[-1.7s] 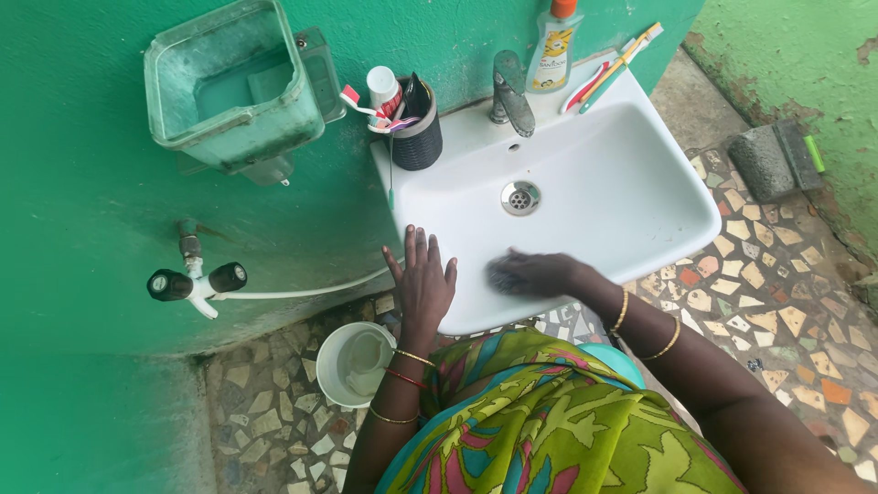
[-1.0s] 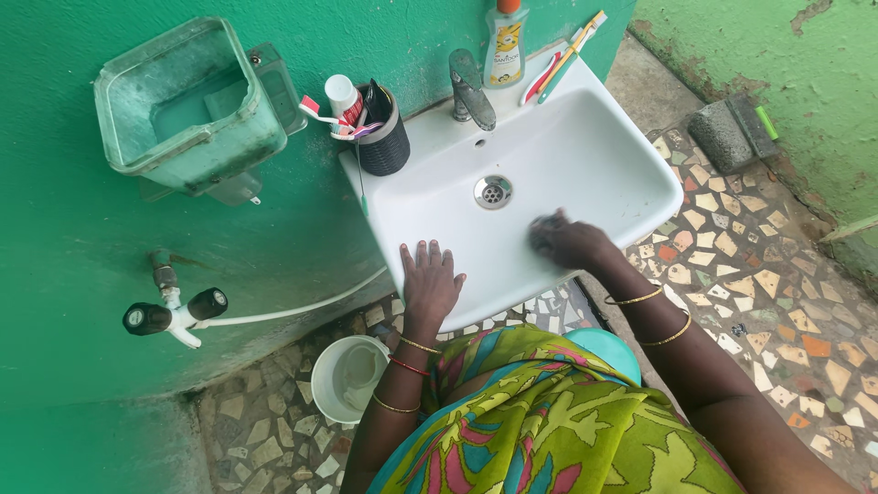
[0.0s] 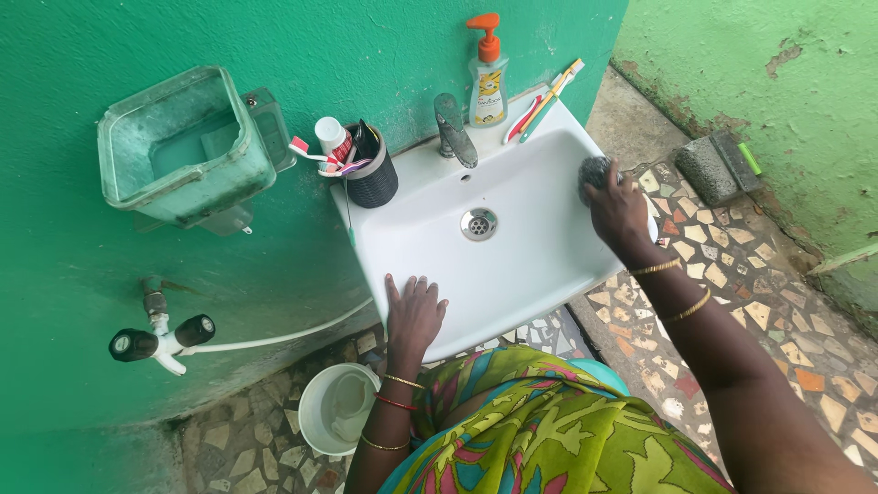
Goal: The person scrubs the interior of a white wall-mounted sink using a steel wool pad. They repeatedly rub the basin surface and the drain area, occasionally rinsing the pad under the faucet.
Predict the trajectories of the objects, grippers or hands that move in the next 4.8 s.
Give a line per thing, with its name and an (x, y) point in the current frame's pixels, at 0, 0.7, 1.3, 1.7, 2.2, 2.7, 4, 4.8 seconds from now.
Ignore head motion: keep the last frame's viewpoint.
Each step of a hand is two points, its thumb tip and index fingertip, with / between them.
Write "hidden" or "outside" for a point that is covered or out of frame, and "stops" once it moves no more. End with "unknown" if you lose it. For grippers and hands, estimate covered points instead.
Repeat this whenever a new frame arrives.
steel wool scrubbing pad: (594, 176) (480, 292) (470, 347) (406, 280) (413, 296) (467, 308) (527, 274) (553, 252)
left hand: (445, 301)/(432, 288) (451, 297)/(437, 279) (466, 353)/(474, 324) (417, 296)/(427, 287) (433, 297)/(426, 276) (453, 314)/(444, 289) (473, 305)/(456, 287) (473, 304)/(458, 288)
right hand: (592, 203)/(585, 193) (495, 300)/(489, 275) (482, 285)/(486, 281) (481, 287)/(487, 287) (482, 284)/(485, 278) (481, 317)/(481, 301) (520, 286)/(522, 271) (541, 270)/(550, 249)

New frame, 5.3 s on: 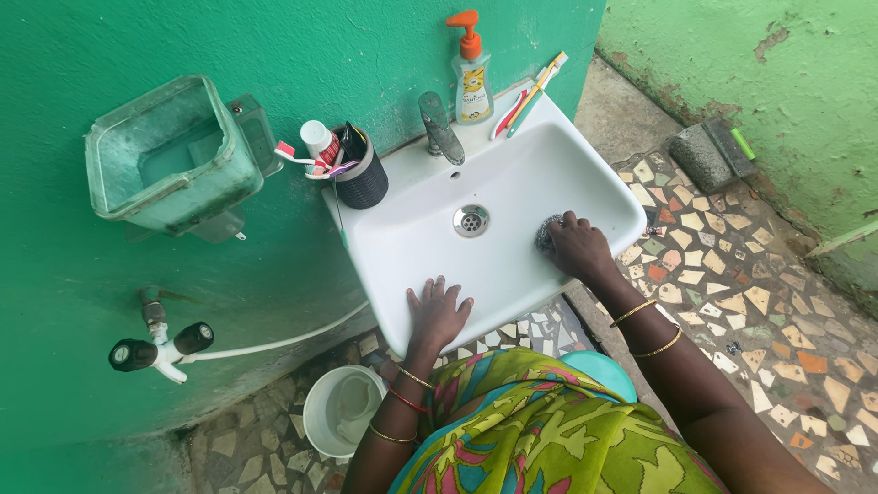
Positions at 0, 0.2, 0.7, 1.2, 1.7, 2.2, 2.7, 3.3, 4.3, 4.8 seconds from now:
steel wool scrubbing pad: (551, 233) (492, 274) (489, 242) (450, 227) (427, 226) (471, 273) (481, 257) (492, 272) (525, 256) (550, 199)
left hand: (470, 300)/(457, 286) (491, 302)/(483, 266) (497, 282)/(493, 250) (470, 262)/(448, 232) (442, 249)/(437, 224) (469, 292)/(466, 264) (488, 284)/(483, 252) (479, 301)/(465, 280) (463, 299)/(444, 279) (468, 300)/(457, 281)
right hand: (537, 258)/(547, 232) (504, 290)/(500, 270) (525, 268)/(531, 252) (525, 264)/(533, 254) (527, 256)/(532, 252) (530, 255)/(533, 255) (531, 257)/(533, 254) (509, 284)/(518, 258) (507, 290)/(507, 280) (529, 249)/(528, 222)

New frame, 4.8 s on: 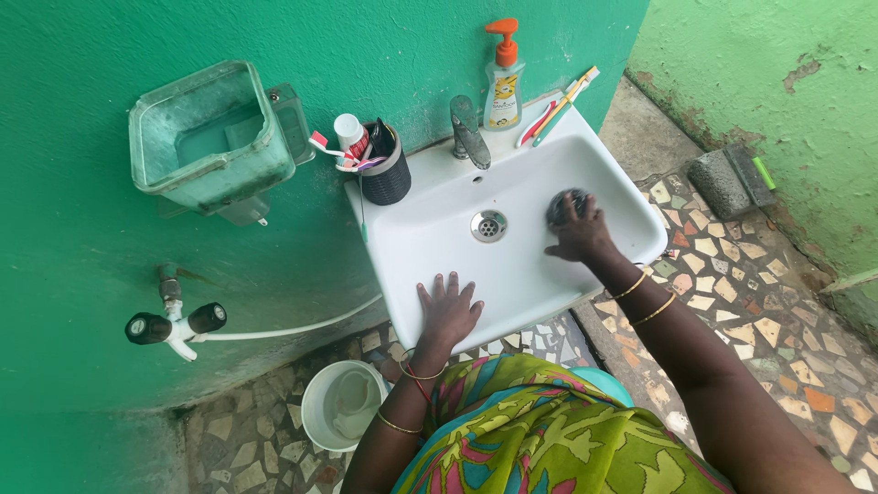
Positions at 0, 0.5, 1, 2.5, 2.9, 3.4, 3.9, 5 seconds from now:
steel wool scrubbing pad: (568, 210) (558, 242) (496, 286) (509, 285) (504, 278) (513, 272) (496, 298) (497, 289)
left hand: (480, 303)/(470, 284) (484, 304)/(472, 284) (482, 304)/(471, 282) (489, 307)/(474, 265) (492, 308)/(482, 271) (491, 307)/(473, 278) (504, 314)/(501, 270) (499, 300)/(504, 275)
right hand: (543, 257)/(544, 231) (546, 274)/(542, 252) (508, 303)/(496, 292) (515, 302)/(506, 295) (506, 304)/(497, 293) (518, 293)/(510, 286) (509, 298)/(498, 297) (523, 281)/(530, 273)

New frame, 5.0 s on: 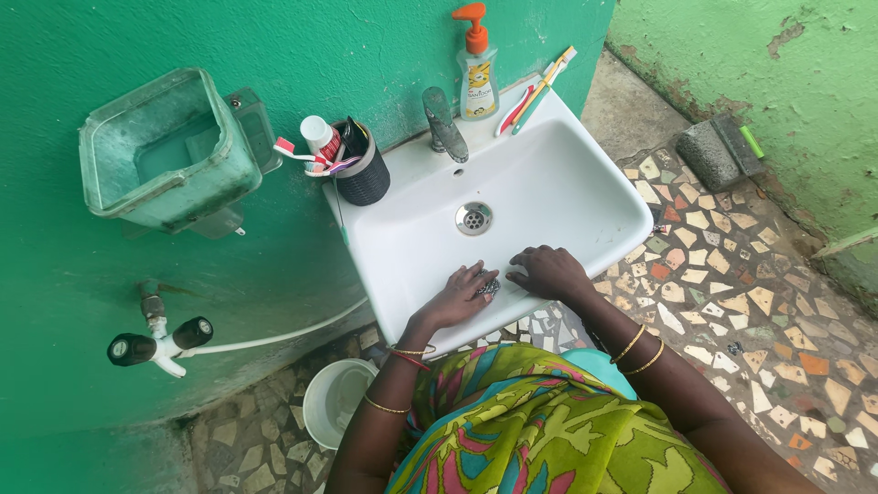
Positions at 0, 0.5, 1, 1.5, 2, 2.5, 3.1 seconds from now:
steel wool scrubbing pad: (484, 285) (489, 290) (454, 282) (398, 236) (412, 255) (423, 262) (479, 299)
left hand: (486, 297)/(490, 271) (492, 299)/(493, 271) (466, 298)/(464, 264) (435, 263)/(433, 234) (440, 278)/(433, 244) (451, 277)/(437, 244) (490, 303)/(471, 274)

